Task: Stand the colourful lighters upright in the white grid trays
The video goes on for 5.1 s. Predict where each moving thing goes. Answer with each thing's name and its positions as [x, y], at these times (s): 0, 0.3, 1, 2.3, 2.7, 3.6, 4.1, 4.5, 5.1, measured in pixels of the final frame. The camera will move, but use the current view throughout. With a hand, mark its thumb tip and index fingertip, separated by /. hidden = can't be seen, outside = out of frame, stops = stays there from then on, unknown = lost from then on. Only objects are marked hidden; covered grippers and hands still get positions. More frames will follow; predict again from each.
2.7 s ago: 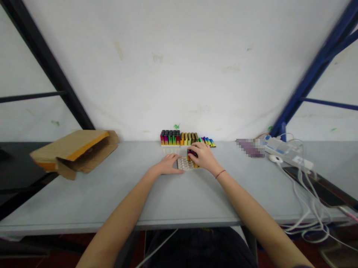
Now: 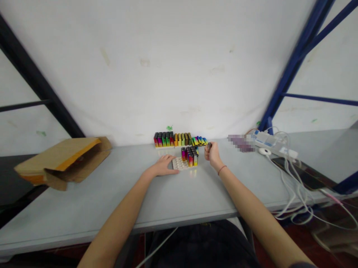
grey and yellow lighter: [209, 148] [207, 144] [186, 154] [183, 158] stops
right hand: [211, 141]/[208, 149] [208, 139]/[203, 144] [189, 151]/[184, 147] [196, 156]/[190, 153] [205, 150]/[206, 151] [204, 141]/[203, 147] [206, 139]/[203, 148] [209, 140]/[208, 149] [213, 141]/[211, 149]

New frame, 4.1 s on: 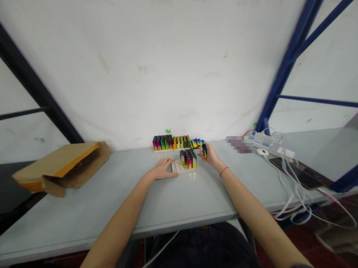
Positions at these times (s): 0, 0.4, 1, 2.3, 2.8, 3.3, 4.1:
blue gradient lighter: [205, 151] [207, 150] [210, 149] [186, 156] [185, 162] stops
right hand: [205, 141]/[202, 150] [207, 143]/[207, 152] [211, 144]/[209, 151] [188, 154]/[186, 149] [185, 161]/[182, 159] [185, 160]/[183, 159] [204, 154]/[203, 151]

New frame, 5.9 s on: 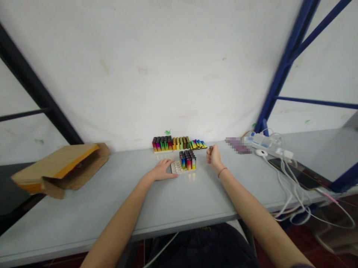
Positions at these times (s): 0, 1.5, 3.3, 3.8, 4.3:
white and yellow lighter: [211, 150] [185, 163] stops
blue-green gradient lighter: hidden hidden [206, 146] [204, 156] [198, 156]
right hand: [213, 144]/[210, 152] [183, 164]/[183, 159] [203, 151]/[202, 147] [204, 161]/[203, 158] [198, 159]/[201, 157]

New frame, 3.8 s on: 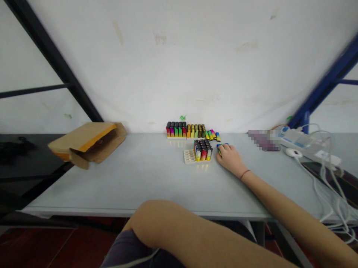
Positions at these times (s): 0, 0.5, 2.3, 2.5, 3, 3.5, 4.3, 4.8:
blue-green gradient lighter: [220, 147] [214, 146] [223, 147] [226, 147] [224, 144] [193, 134] [191, 145] [191, 145]
right hand: [219, 153]/[219, 149] [213, 150]/[216, 147] [224, 139]/[222, 151] [228, 139]/[225, 150] [225, 137]/[221, 142] [196, 135]/[193, 130] [191, 144]/[188, 143] [225, 141]/[224, 142]

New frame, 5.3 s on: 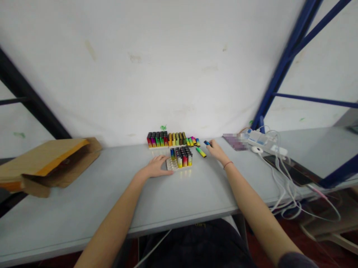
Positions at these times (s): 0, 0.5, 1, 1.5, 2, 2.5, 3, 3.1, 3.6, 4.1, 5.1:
blue gradient lighter: [208, 144] [208, 146] [209, 148] [208, 148] [205, 148] [180, 142] [173, 155] stops
green and yellow lighter: [201, 152] [201, 152] [201, 152] [201, 152] [201, 152] [201, 152] [201, 152] [201, 152] [201, 152] [203, 148] [207, 142]
right hand: [207, 145]/[207, 145] [207, 139]/[207, 149] [208, 142]/[208, 149] [208, 142]/[208, 150] [207, 141]/[204, 152] [180, 145]/[177, 140] [172, 155]/[170, 152] [172, 155]/[170, 153] [173, 153]/[170, 152] [179, 144]/[176, 143] [205, 142]/[205, 144]

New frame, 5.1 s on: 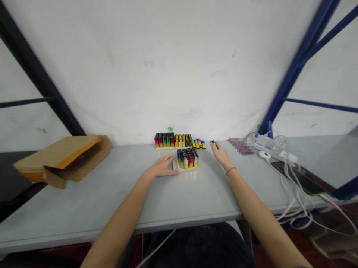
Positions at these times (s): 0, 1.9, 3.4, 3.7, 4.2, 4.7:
green and yellow lighter: [214, 144] [212, 141] [180, 159] stops
blue gradient lighter: [204, 144] [204, 144] [202, 141] [205, 146] [212, 148] [212, 150]
right hand: [212, 144]/[211, 147] [207, 140]/[206, 140] [200, 142]/[198, 139] [204, 149]/[204, 149] [210, 151]/[209, 152] [211, 141]/[209, 150]

